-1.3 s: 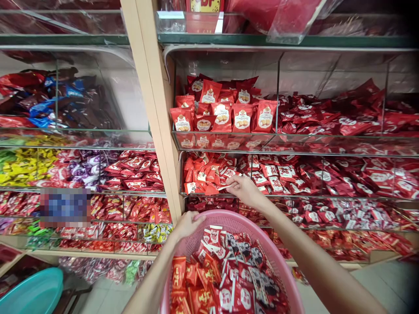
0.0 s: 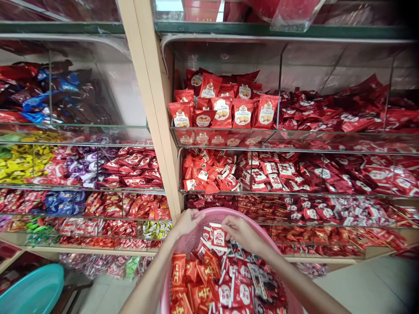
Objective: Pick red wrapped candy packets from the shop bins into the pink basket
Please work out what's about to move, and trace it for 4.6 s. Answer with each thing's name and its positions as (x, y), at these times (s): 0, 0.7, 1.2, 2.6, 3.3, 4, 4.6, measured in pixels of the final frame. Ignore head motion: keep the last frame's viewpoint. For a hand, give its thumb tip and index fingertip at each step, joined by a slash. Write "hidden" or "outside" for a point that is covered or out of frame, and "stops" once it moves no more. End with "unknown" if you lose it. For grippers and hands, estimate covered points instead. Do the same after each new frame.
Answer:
pink plastic basket: (229, 271) (228, 263) (228, 263) (229, 265) (228, 270) (229, 267) (229, 265)
red and white candy packet: hidden (228, 174) (229, 177) (229, 177) (243, 183) (214, 229) (214, 230)
right hand: (223, 225)/(224, 232) (219, 184)/(225, 179) (229, 180)/(234, 178) (223, 182)/(232, 181) (250, 183)/(252, 187) (223, 215)/(220, 216) (228, 177)/(228, 174)

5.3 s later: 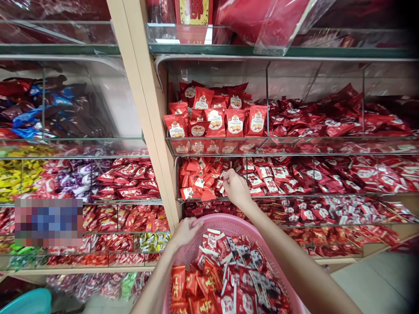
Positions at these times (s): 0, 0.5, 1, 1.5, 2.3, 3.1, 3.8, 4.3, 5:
red and white candy packet: (224, 185) (235, 186) (213, 241) hidden hidden hidden hidden hidden hidden
red and white candy packet: hidden hidden hidden hidden hidden hidden (219, 181) (222, 183) (234, 190)
right hand: (228, 181)/(224, 178) (245, 185)/(245, 185) (220, 234)/(219, 234) (216, 206)/(217, 200) (220, 172)/(223, 174) (221, 183)/(219, 180) (224, 182)/(218, 180) (222, 196)/(224, 187) (244, 191)/(246, 195)

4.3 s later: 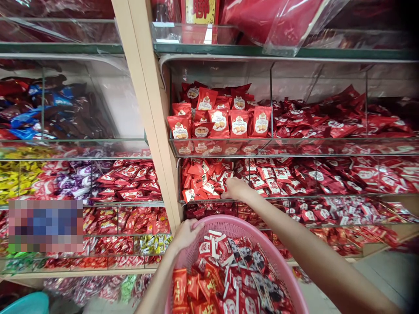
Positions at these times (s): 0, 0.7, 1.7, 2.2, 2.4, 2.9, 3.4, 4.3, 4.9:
pink plastic basket: (233, 277) (233, 281) (233, 282) (233, 282) (232, 281) (234, 283) (234, 286) (233, 279) (233, 279)
red and white candy packet: (225, 185) (237, 192) hidden hidden hidden hidden hidden hidden hidden
red and white candy packet: hidden hidden (227, 177) (230, 178) (231, 179) (233, 179) (225, 234) (220, 244) (220, 244)
right hand: (224, 197)/(227, 189) (248, 193)/(251, 197) (233, 183)/(231, 186) unknown

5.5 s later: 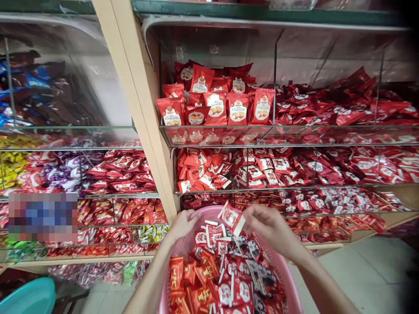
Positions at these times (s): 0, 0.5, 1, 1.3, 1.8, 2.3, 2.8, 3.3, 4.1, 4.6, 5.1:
red and white candy packet: (231, 217) (214, 233) (216, 233) (216, 233) (216, 233) (216, 233) (216, 233) (216, 233) hidden hidden hidden
red and white candy packet: hidden hidden hidden hidden hidden (219, 179) (223, 173) (234, 176) (194, 246) stops
right hand: (242, 215)/(244, 223) (215, 227)/(219, 235) (228, 178)/(225, 180) (228, 183)/(223, 180) (227, 185)/(223, 181) (221, 186)/(222, 177) (230, 178)/(224, 173) (242, 173)/(235, 167) (224, 197)/(221, 195) (218, 171)/(219, 176) (221, 164)/(220, 168)

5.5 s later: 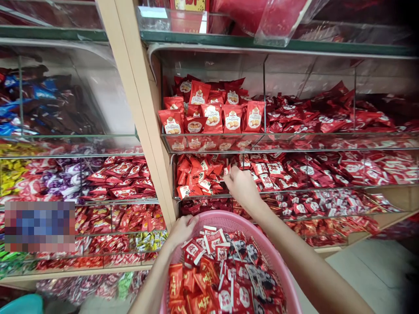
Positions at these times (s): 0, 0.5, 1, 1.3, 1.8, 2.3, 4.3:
red and white candy packet: (227, 174) (208, 243) (208, 242) (208, 242) (208, 242) (208, 242) hidden
red and white candy packet: hidden hidden hidden hidden (225, 177) (232, 181) (208, 244)
right hand: (230, 176)/(229, 181) (217, 239)/(224, 248) (229, 186)/(224, 188) (230, 190)/(224, 184) (226, 184)/(223, 188) (236, 188)/(233, 186) (221, 179)/(217, 173)

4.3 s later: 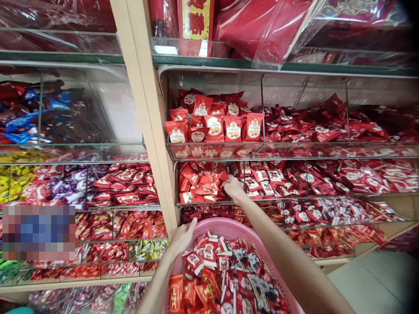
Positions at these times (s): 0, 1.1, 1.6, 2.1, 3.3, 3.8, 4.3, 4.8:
pink plastic basket: (229, 278) (230, 282) (229, 281) (230, 281) (229, 279) (230, 281) (230, 287) (229, 285)
red and white candy packet: hidden hidden hidden hidden hidden (231, 177) (226, 219) (208, 242)
right hand: (222, 186)/(219, 180) (220, 181)/(218, 176) (198, 170)/(199, 169) (189, 168)/(196, 161) (225, 171)/(219, 171) (233, 185)/(230, 187) (237, 224)/(236, 226) (215, 242)/(220, 249)

